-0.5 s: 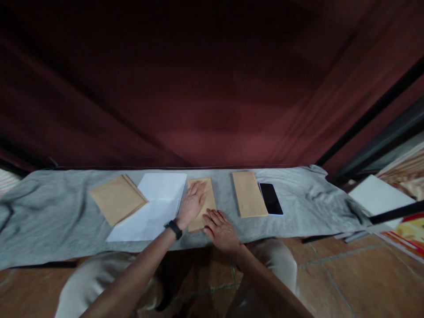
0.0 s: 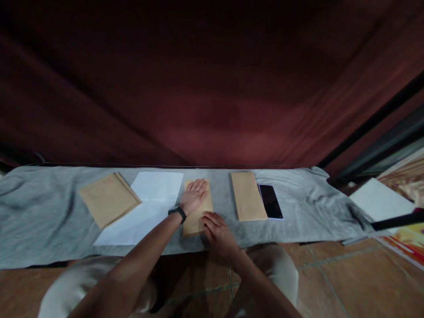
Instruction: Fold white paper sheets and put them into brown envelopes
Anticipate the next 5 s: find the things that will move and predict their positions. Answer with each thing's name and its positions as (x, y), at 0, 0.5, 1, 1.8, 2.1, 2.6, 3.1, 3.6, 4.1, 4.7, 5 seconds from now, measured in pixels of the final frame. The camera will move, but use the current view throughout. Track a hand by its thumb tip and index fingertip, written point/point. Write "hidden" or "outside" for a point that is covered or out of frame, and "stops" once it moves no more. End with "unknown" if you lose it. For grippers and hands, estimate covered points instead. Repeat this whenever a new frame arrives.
left hand: (206, 193)/(207, 183) (206, 216)/(210, 203) (196, 239)/(200, 226) (192, 237)/(199, 228) (194, 248)/(195, 231) (206, 250)/(204, 231) (204, 252)/(199, 231) (200, 254)/(195, 231) (194, 253)/(195, 231) (197, 251)/(194, 232) (191, 230)/(188, 218)
right hand: (206, 228)/(200, 221) (211, 224)/(205, 224) (210, 233)/(206, 231) (197, 248)/(193, 232) (203, 242)/(199, 230) (210, 240)/(207, 227) (211, 239)/(208, 227) (200, 248)/(196, 233) (208, 242)/(206, 229) (204, 244)/(201, 230) (203, 239)/(201, 229)

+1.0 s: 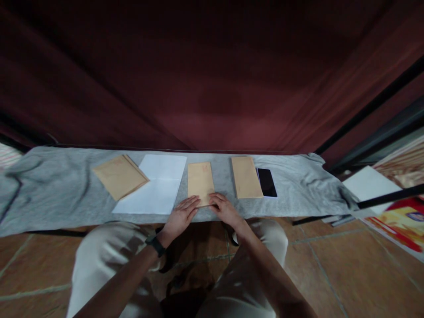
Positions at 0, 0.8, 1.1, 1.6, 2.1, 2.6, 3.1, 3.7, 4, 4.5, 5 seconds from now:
brown envelope: (201, 184) (201, 183) (201, 183) (201, 184) (201, 184) (201, 184) (200, 184) (201, 184) (201, 183) (203, 173) (201, 177)
left hand: (198, 211)/(202, 201) (195, 209)/(201, 203) (197, 219)/(198, 205) (207, 220)/(206, 205) (206, 222)/(201, 205) (202, 224)/(197, 206) (197, 224)/(197, 206) (200, 221)/(196, 206) (194, 204)/(192, 195) (204, 193)/(201, 188) (211, 200)/(209, 200)
right hand: (210, 207)/(208, 205) (199, 218)/(196, 205) (205, 214)/(201, 204) (211, 213)/(208, 202) (212, 212)/(209, 203) (202, 219)/(198, 206) (209, 214)/(207, 204) (205, 215)/(203, 204) (205, 212)/(202, 204) (216, 197)/(210, 192) (213, 196)/(211, 199)

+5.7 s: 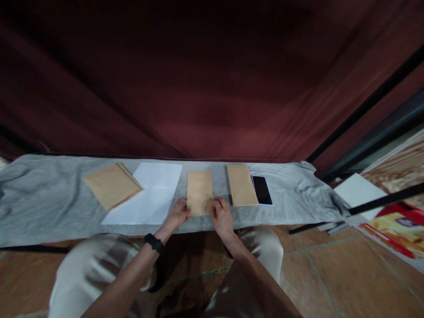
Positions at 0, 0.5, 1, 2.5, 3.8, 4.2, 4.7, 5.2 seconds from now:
left hand: (191, 209)/(190, 206) (200, 194)/(200, 187) (210, 181)/(213, 173) (207, 211)/(213, 200) (209, 197)/(212, 187) (209, 216)/(212, 202) (205, 234)/(206, 214) (193, 238)/(193, 218)
right hand: (213, 210)/(209, 202) (207, 214)/(201, 207) (208, 211)/(203, 209) (213, 210)/(208, 209) (212, 210)/(209, 210) (214, 207)/(210, 206) (206, 214)/(201, 210) (213, 223)/(211, 211)

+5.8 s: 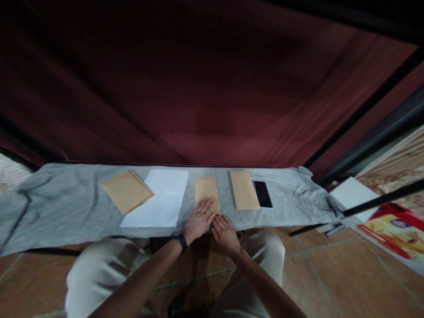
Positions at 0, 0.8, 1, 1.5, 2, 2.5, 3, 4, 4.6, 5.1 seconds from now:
brown envelope: (207, 196) (207, 198) (207, 199) (207, 196) (207, 195) (207, 197) (207, 194) (211, 186) (210, 196) (210, 195)
left hand: (213, 215)/(214, 203) (216, 189)/(216, 179) (215, 189)/(217, 181) (214, 206)/(217, 197) (213, 219)/(216, 207) (214, 222)/(216, 209) (211, 218)/(211, 204) (211, 211)/(210, 210) (209, 204)/(208, 200) (215, 208)/(214, 197)
right hand: (214, 230)/(210, 219) (213, 226)/(208, 215) (213, 225)/(208, 215) (215, 224)/(209, 216) (221, 219)/(216, 213) (221, 212)/(219, 210) (219, 210)/(220, 208) (223, 209)/(223, 213) (216, 220)/(211, 210) (215, 221)/(215, 209)

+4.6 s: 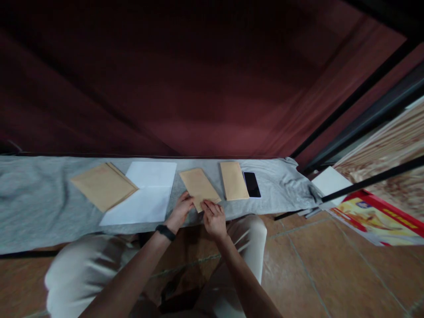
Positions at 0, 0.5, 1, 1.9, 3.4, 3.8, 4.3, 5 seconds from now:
brown envelope: (199, 189) (199, 188) (199, 188) (199, 189) (197, 188) (198, 188) (210, 175) (235, 179)
left hand: (198, 197)/(197, 193) (204, 201)/(203, 190) (200, 199)/(199, 187) (206, 187)/(207, 178) (198, 205)/(188, 190) (195, 206)/(195, 196) (205, 196)/(206, 194) (233, 193)/(231, 189)
right hand: (206, 212)/(200, 203) (205, 213)/(204, 201) (205, 212)/(206, 200) (205, 212)/(206, 200) (202, 212)/(205, 200) (201, 211)/(198, 201) (222, 194)/(219, 195) (240, 192)/(238, 199)

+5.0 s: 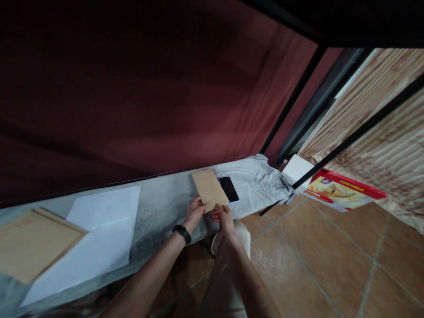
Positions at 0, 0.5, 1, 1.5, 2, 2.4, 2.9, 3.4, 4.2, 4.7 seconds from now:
white paper sheet: (94, 234) (94, 234) (94, 234) (96, 235) (98, 245) (133, 241) (152, 234) (159, 229) (160, 227) (161, 219)
left hand: (209, 206)/(207, 202) (206, 205)/(202, 199) (179, 218)/(173, 208) (125, 251)/(115, 247) (119, 260)/(123, 245) (165, 240)/(168, 225) (164, 255)/(159, 240) (131, 277)/(145, 255) (131, 247)/(151, 236) (136, 239)/(155, 231)
right hand: (216, 202)/(216, 210) (215, 203)/(213, 211) (213, 206)/(211, 214) (207, 215)/(205, 218) (205, 220)/(203, 219) (195, 223)/(192, 224) (183, 229)/(184, 220) (192, 231)/(186, 226) (194, 233)/(180, 231) (186, 229)/(178, 228)

